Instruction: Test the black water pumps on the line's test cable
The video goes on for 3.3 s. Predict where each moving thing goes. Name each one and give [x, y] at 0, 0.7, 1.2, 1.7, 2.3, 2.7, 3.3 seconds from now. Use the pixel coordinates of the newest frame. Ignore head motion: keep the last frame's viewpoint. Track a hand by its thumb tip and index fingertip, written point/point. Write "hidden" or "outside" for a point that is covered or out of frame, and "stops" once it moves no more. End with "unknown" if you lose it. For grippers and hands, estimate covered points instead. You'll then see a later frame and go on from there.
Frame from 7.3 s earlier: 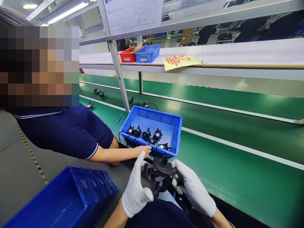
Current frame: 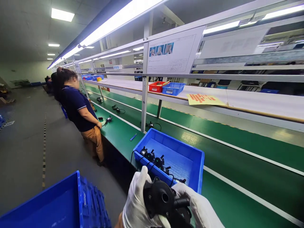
black water pump with cable: [160, 199] [160, 192] [155, 183] [147, 182] outside [294, 160] [193, 131]
left hand: outside/[139, 168] [161, 227]/[140, 162] [144, 179]/[148, 167] [141, 172]/[157, 171] [153, 174]/[165, 204] [148, 166]/[155, 166] [171, 118]/[175, 118]
right hand: [175, 199]/[173, 207] [174, 179]/[177, 197] [160, 165]/[175, 190] [151, 188]/[151, 185] outside/[230, 54] unknown

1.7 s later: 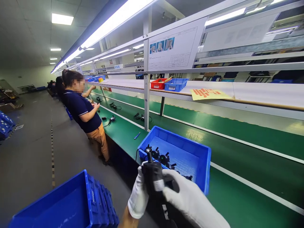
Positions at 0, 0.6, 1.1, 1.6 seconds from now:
black water pump with cable: [153, 177] outside outside [198, 127]
left hand: [147, 168]/[163, 167] [158, 171]/[172, 200] [153, 163]/[160, 162] [175, 114]/[179, 115]
right hand: [157, 183]/[157, 181] outside/[233, 43] unknown

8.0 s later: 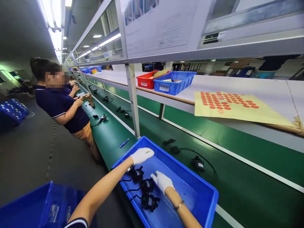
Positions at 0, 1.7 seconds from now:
black water pump with cable: [150, 202] outside
left hand: [153, 153]/[155, 156] outside
right hand: [155, 175]/[157, 174] outside

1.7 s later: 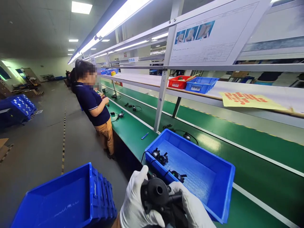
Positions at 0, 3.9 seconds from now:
black water pump with cable: [157, 195] [219, 140]
black water pump with cable: [177, 175] [180, 165]
left hand: [163, 227]/[143, 167] [172, 155]/[171, 159]
right hand: [174, 193]/[166, 205] [183, 164]/[184, 166]

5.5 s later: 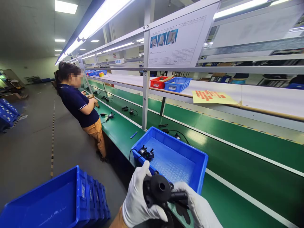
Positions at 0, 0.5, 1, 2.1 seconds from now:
black water pump with cable: [158, 190] [155, 184] [155, 183] [142, 183]
left hand: [163, 216]/[145, 163] [163, 210]/[140, 158] [144, 200]/[140, 159] [137, 168]/[153, 174]
right hand: [175, 195]/[171, 202] [169, 189]/[164, 193] [168, 171]/[173, 192] [162, 178]/[164, 199]

